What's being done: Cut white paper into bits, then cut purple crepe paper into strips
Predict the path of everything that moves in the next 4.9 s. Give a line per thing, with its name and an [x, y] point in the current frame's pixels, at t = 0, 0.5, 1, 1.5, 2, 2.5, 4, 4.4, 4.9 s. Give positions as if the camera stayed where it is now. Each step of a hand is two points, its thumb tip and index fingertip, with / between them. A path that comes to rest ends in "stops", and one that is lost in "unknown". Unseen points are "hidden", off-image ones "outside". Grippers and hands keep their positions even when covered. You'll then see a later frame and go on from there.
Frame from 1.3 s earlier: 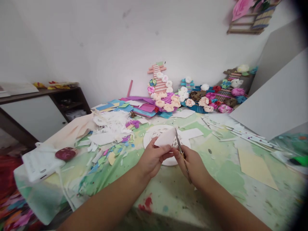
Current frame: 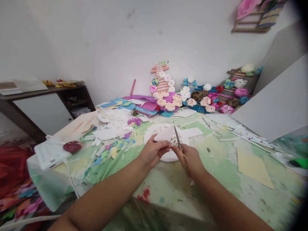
gold-handled scissors: [180, 146] [192, 142] [199, 138] [176, 126] [179, 133] [175, 146] [180, 144] [188, 139] [181, 128]
white paper piece: [165, 135] [165, 136] [168, 141] [153, 130] [155, 129] [160, 133] [159, 134] [168, 145] [159, 135]
left hand: [168, 143]/[163, 138] [168, 144]/[166, 138] [167, 150]/[168, 143] [152, 135]/[150, 134] [154, 131]/[154, 133] [160, 134]/[159, 135] [163, 139]/[162, 136] [169, 152]/[170, 147] [160, 140]/[159, 135]
right hand: [173, 148]/[178, 156] [183, 140]/[183, 144] [184, 141]/[191, 139] [171, 131]/[176, 128] [172, 132]/[176, 136] [168, 147]/[174, 146] [177, 143]/[175, 150] [179, 142]/[180, 138] [176, 133]/[179, 129]

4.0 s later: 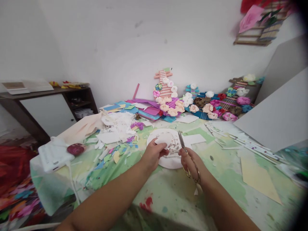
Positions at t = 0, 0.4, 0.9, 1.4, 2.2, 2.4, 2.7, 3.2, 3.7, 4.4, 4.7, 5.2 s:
gold-handled scissors: [185, 150] [192, 145] [185, 134] [176, 130] [193, 149] [192, 159] [188, 160] [188, 162] [189, 158] [191, 156] [191, 159] [189, 162]
white paper piece: [164, 139] [173, 151] [163, 140] [160, 138] [160, 139] [165, 141] [171, 145] [171, 146] [168, 143] [171, 147] stops
left hand: [168, 144]/[166, 141] [174, 157]/[175, 152] [165, 145]/[163, 140] [161, 143]/[161, 139] [159, 140]/[160, 137] [166, 142]/[166, 140] [172, 146]/[171, 147] [173, 147]/[171, 149] [170, 144]/[169, 144] [172, 149]/[173, 147] [174, 148]/[173, 147] [173, 147]/[167, 147]
right hand: [182, 149]/[179, 155] [184, 148]/[184, 144] [179, 138]/[182, 134] [172, 135]/[174, 131] [188, 153]/[190, 151] [183, 162]/[187, 159] [179, 162]/[186, 165] [181, 160]/[191, 171] [183, 159]/[192, 169] [185, 161]/[187, 162] [185, 161]/[186, 161] [183, 167]/[188, 169]

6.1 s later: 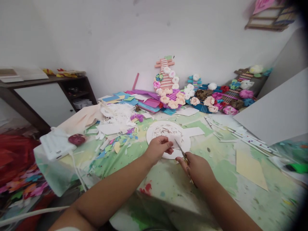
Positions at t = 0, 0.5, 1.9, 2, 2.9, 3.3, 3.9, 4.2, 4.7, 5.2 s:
gold-handled scissors: [185, 157] [184, 156] [188, 143] [188, 143] [186, 152] [190, 157] [177, 133] [177, 127] [177, 149] [166, 158]
white paper piece: [174, 141] [173, 140] [185, 127] [185, 128] [175, 129] [153, 123] [144, 125] [145, 126] stops
left hand: [174, 142]/[169, 144] [175, 142]/[174, 144] [204, 178]/[193, 151] [204, 179]/[193, 152] [178, 127]/[175, 129] [156, 125]/[154, 126] [149, 127]/[147, 129] [148, 127]/[148, 129] [150, 128]/[150, 129] [150, 128]/[150, 129]
right hand: [178, 158]/[186, 164] [178, 157]/[185, 163] [183, 145]/[186, 154] [183, 146]/[186, 155] [184, 153]/[179, 161] [187, 161]/[187, 159] [176, 139]/[177, 137] [175, 131]/[177, 129] [178, 152]/[178, 151] [168, 163]/[167, 161]

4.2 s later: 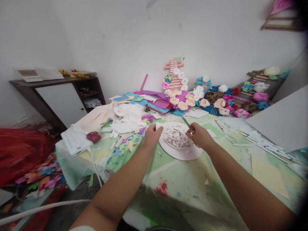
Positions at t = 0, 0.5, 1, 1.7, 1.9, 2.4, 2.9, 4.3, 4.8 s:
gold-handled scissors: [191, 129] [190, 151] [181, 160] [180, 131] [179, 131] [207, 143] [192, 151] [191, 157] [190, 157]
white paper piece: [159, 127] [162, 128] [162, 127] [162, 127] [162, 127] [164, 129] [177, 135] [180, 138] [179, 138]
left hand: [162, 128]/[161, 130] [165, 129]/[164, 130] [165, 129]/[164, 130] [165, 129]/[163, 132] [165, 129]/[163, 131] [167, 130]/[166, 131] [180, 138]/[180, 137] [184, 141]/[181, 143] [184, 140]/[183, 142]
right hand: [189, 133]/[191, 131] [191, 154]/[191, 153] [183, 164]/[181, 162] [181, 134]/[181, 132] [182, 135]/[180, 133] [199, 148]/[205, 148] [187, 155]/[190, 155] [184, 156]/[190, 162] [185, 158]/[190, 165]

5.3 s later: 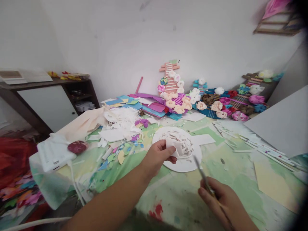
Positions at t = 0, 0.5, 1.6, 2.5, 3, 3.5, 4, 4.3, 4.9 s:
gold-handled scissors: [205, 181] [200, 147] [193, 129] [196, 154] [191, 162] [192, 165] [190, 162] stops
white paper piece: [172, 147] [180, 154] [163, 142] [172, 144] [176, 148] [179, 152] [177, 150] [177, 149] [176, 147]
left hand: [175, 148]/[176, 149] [186, 159]/[186, 158] [166, 141]/[166, 143] [175, 146]/[174, 147] [176, 147]/[179, 145] [180, 152]/[182, 155] [178, 149]/[180, 152] [177, 147]/[177, 147] [177, 146]/[177, 147]
right hand: [200, 187]/[206, 196] [186, 155]/[192, 150] [185, 135]/[189, 131] [190, 157]/[194, 159] [186, 166]/[192, 170] [186, 168]/[195, 174] [184, 162]/[193, 172] stops

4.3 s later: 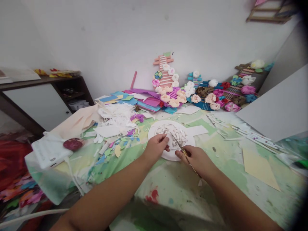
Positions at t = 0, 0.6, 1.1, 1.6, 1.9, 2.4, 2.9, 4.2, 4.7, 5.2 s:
gold-handled scissors: [183, 150] [183, 150] [196, 140] [191, 130] [183, 121] [179, 124] [177, 122] [178, 149] [182, 153] [192, 141]
left hand: [170, 138]/[171, 139] [170, 138]/[171, 139] [165, 135]/[167, 136] [174, 143]/[175, 143] [166, 136]/[167, 136] [166, 137]/[166, 136] [166, 136]/[166, 135] [166, 135]/[165, 137] [168, 138]/[166, 140] [170, 139]/[169, 140]
right hand: [177, 151]/[186, 159] [176, 151]/[185, 159] [188, 141]/[195, 151] [179, 134]/[186, 131] [178, 127]/[182, 124] [177, 128]/[179, 127] [175, 125]/[177, 124] [173, 151]/[181, 156] [176, 156]/[184, 159] [181, 143]/[186, 147]

